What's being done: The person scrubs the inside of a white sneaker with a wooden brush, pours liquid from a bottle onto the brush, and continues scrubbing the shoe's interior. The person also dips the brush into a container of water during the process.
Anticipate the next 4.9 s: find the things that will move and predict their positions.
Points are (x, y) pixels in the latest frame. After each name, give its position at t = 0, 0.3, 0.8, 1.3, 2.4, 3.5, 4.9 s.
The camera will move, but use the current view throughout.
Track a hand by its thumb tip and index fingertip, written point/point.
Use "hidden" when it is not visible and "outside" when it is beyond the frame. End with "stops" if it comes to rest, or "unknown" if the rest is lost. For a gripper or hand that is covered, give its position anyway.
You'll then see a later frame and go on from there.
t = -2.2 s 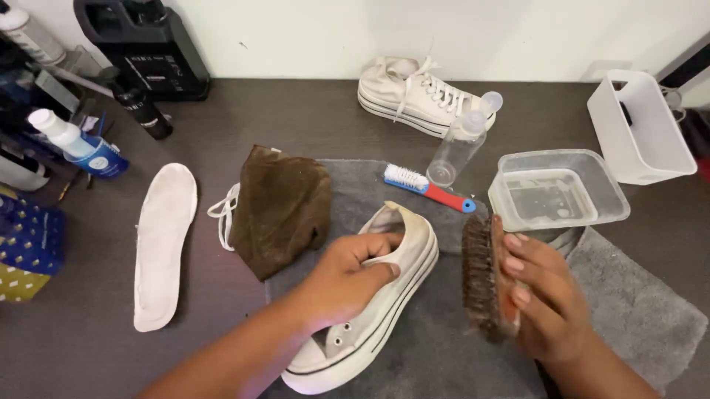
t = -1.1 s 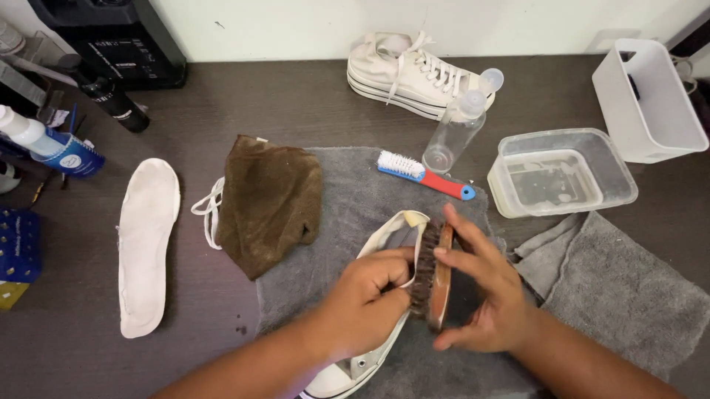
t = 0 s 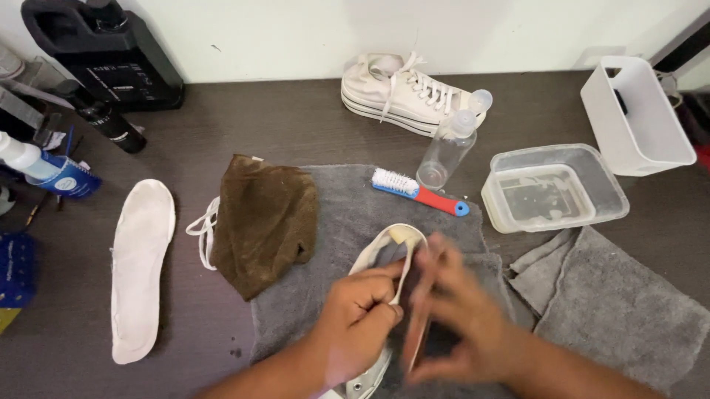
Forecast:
wooden brush with dark bristles: (419, 307) (430, 274) (408, 324) (438, 255) (436, 266) (416, 332) (418, 320)
left hand: (397, 308)/(370, 317) (405, 308)/(375, 319) (396, 292)/(391, 320) (403, 314)/(373, 325) (398, 310)/(368, 320) (401, 311)/(385, 333) (396, 314)/(382, 331)
right hand: (412, 380)/(416, 298) (423, 335)/(441, 249) (409, 393)/(406, 324) (427, 309)/(445, 235) (424, 329)/(439, 245) (425, 395)/(408, 338) (427, 392)/(413, 326)

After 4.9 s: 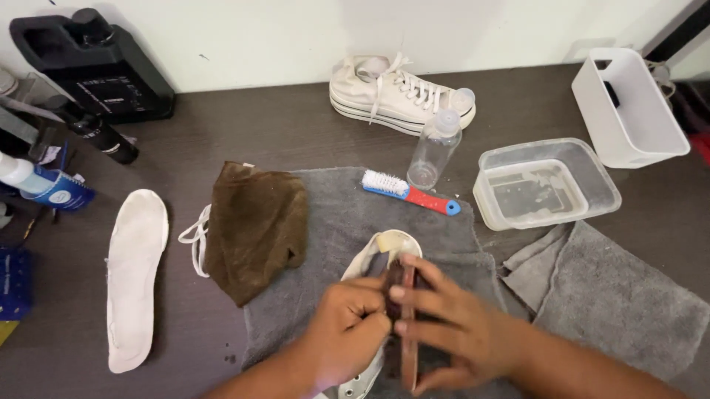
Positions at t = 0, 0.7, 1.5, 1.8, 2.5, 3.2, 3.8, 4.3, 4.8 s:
white sneaker without laces: (366, 330) (362, 328) (364, 324) (362, 322) (354, 310) (374, 307) stops
wooden brush with dark bristles: (404, 321) (402, 316) (409, 298) (396, 323) (452, 270) (462, 250) (468, 249) (471, 242) (464, 241)
clear plastic flip-cap bottle: (435, 151) (435, 151) (435, 151) (435, 151) (435, 151) (435, 151) (440, 152) (443, 157) (463, 175)
left hand: (383, 316)/(368, 333) (382, 315)/(361, 328) (376, 315)/(350, 325) (375, 310)/(358, 328) (363, 272)/(368, 281) (389, 258)/(384, 241) (447, 159)/(450, 127) (455, 194)/(451, 138) (475, 176)/(476, 177)
right hand: (415, 394)/(396, 328) (411, 387)/(392, 319) (408, 361)/(404, 296) (405, 384)/(393, 326) (496, 299)/(446, 243) (517, 252)/(454, 228) (524, 249)/(454, 228) (530, 240)/(456, 223) (527, 234)/(458, 212)

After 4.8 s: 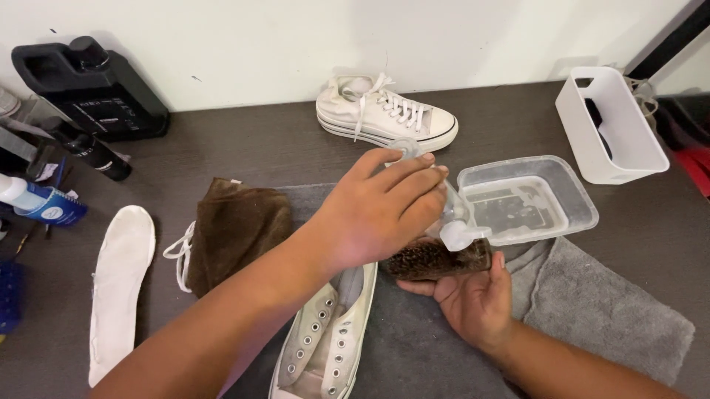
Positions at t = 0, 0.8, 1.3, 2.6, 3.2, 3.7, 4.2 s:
clear plastic flip-cap bottle: (430, 194) (430, 174) (426, 166) (429, 165) stops
left hand: (438, 196)/(439, 197) (441, 170)/(433, 194) (444, 170)/(435, 191) (455, 180)/(436, 197) stops
right hand: (499, 252)/(433, 229) (499, 255)/(430, 233) (496, 255)/(426, 237) (495, 255)/(435, 229) (496, 255)/(439, 225) (495, 255)/(447, 220) (495, 253)/(448, 220)

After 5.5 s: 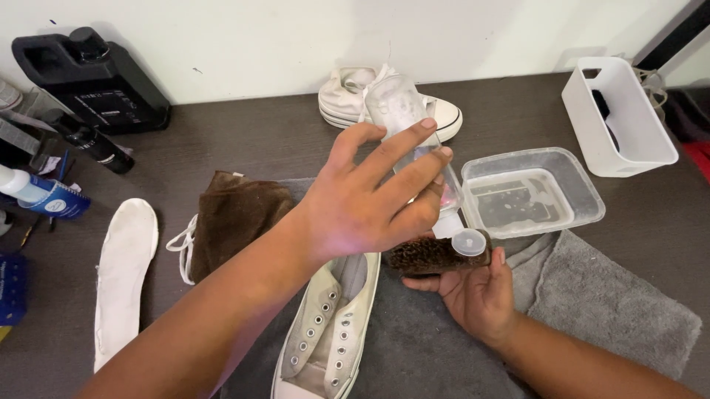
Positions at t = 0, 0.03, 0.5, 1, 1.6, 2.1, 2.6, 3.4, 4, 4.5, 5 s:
clear plastic flip-cap bottle: (415, 153) (415, 153) (416, 153) (404, 155) (396, 159) (393, 159) (391, 161) (398, 184) (354, 130) (349, 135) (349, 139)
left hand: (442, 181)/(429, 196) (443, 182)/(429, 196) (444, 182)/(430, 198) (432, 183)/(420, 197) (425, 182)/(408, 200) (420, 184)/(408, 201) (418, 185)/(406, 199) (409, 196)/(397, 182) (375, 138)/(341, 119) (369, 140)/(340, 122) (366, 147)/(342, 127)
right hand: (499, 249)/(446, 216) (499, 249)/(445, 217) (500, 248)/(442, 218) (498, 249)/(441, 219) (499, 248)/(437, 220) (500, 247)/(437, 220) (499, 248)/(439, 219) (500, 248)/(428, 231) (497, 250)/(424, 234) stops

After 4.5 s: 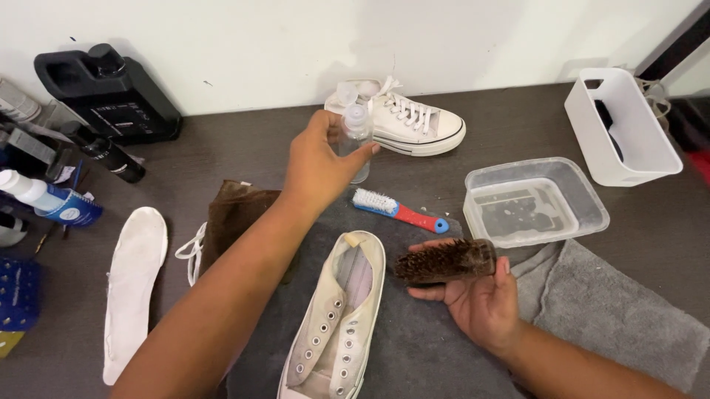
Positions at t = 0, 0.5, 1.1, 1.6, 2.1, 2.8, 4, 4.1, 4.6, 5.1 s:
white sneaker without laces: (333, 324) (333, 324) (333, 324) (333, 324) (335, 336) (328, 346) (330, 338) stops
wooden brush with dark bristles: (446, 262) (446, 262) (445, 262) (446, 263) (449, 284) (365, 352) (374, 285) (365, 312) (369, 308) (352, 327)
left hand: (375, 149)/(347, 131) (373, 155)/(350, 136) (370, 151)/(344, 131) (353, 180)/(328, 166) (378, 329)/(366, 307) (350, 302)/(368, 278) (347, 297)/(368, 278) stops
right hand: (504, 259)/(428, 243) (503, 257)/(427, 243) (502, 258)/(427, 244) (502, 263)/(427, 244) (498, 306)/(440, 256) outside/(356, 351) (364, 334)/(369, 269) (353, 366)/(355, 300) (362, 366)/(355, 303) (346, 381)/(338, 322)

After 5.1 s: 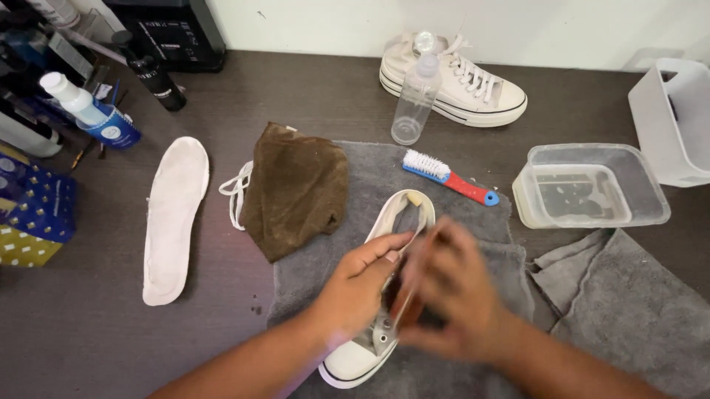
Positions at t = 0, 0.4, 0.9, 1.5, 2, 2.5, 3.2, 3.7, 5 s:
wooden brush with dark bristles: (410, 283) (409, 298) (435, 230) (427, 245) (430, 244) (420, 262) (424, 255) (409, 288) (408, 309)
right hand: (396, 334)/(401, 274) (403, 362)/(399, 297) (422, 267)/(445, 207) (421, 303)/(426, 228) (423, 297)/(429, 232) (413, 318)/(416, 255) (407, 310)/(414, 247) (409, 350)/(400, 282) (412, 372)/(390, 315)

